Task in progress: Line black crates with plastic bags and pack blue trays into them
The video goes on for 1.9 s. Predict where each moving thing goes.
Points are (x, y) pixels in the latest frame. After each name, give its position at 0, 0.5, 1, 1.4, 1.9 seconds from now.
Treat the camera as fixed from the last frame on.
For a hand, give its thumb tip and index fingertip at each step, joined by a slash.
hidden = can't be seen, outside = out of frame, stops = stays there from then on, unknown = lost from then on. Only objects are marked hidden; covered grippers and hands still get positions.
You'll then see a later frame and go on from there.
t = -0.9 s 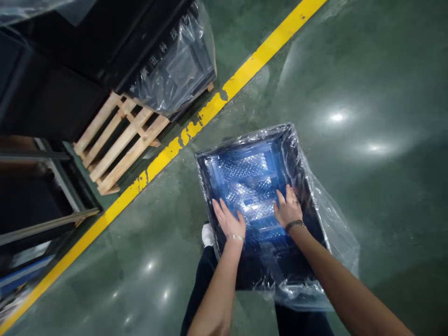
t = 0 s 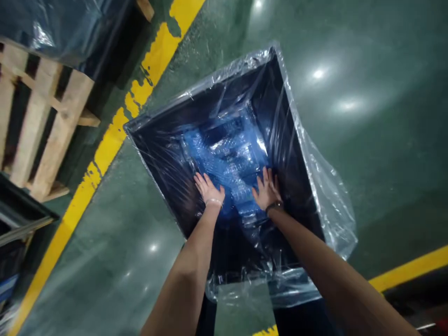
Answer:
blue plastic tray: (227, 166) (229, 167) (228, 162) (237, 166) (233, 164)
clear plastic bag: (238, 177) (232, 173) (209, 156) (211, 157) (215, 173)
left hand: (219, 189)/(203, 176) (220, 191)/(205, 179) (231, 217)/(217, 205) (264, 215)/(259, 194) (252, 201)/(247, 182)
right hand: (251, 187)/(255, 176) (286, 235)/(289, 218) (307, 230)/(305, 241) (293, 214)/(293, 219) (293, 217)/(292, 223)

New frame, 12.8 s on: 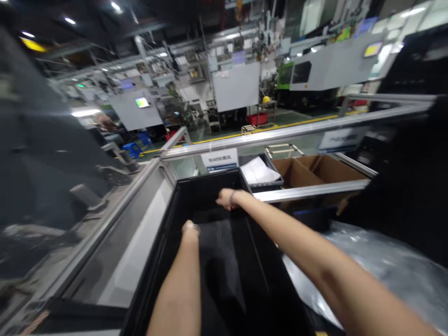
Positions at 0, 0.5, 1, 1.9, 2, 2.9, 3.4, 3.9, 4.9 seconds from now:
clear plastic bag: (371, 275) (397, 271) (428, 260) outside outside (395, 192) (268, 229) (255, 258) (249, 280)

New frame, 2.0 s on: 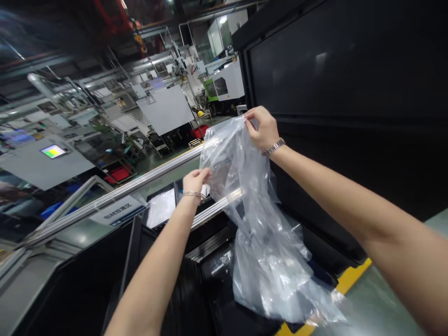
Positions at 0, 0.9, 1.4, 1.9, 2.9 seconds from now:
clear plastic bag: (260, 219) (145, 266) (97, 327) outside outside
left hand: (211, 172)/(210, 176) outside outside outside unknown
right hand: (243, 130)/(239, 132) (130, 202)/(73, 167) (40, 304)/(46, 261) (58, 320)/(33, 306) outside

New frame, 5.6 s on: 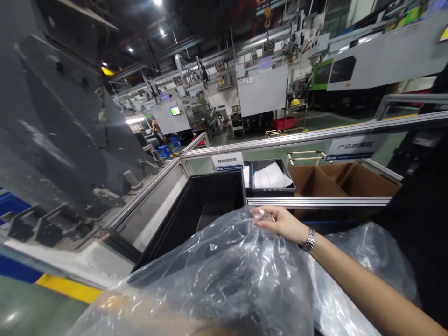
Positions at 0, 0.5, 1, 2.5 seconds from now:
clear plastic bag: (217, 285) (236, 288) (244, 277) (263, 274)
right hand: (255, 225)/(254, 218) (268, 218)/(280, 232) (285, 231)/(282, 234) (298, 225)/(297, 228)

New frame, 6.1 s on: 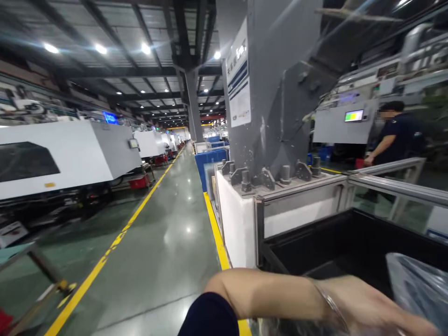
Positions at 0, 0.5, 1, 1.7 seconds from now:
clear plastic bag: (420, 289) outside outside outside

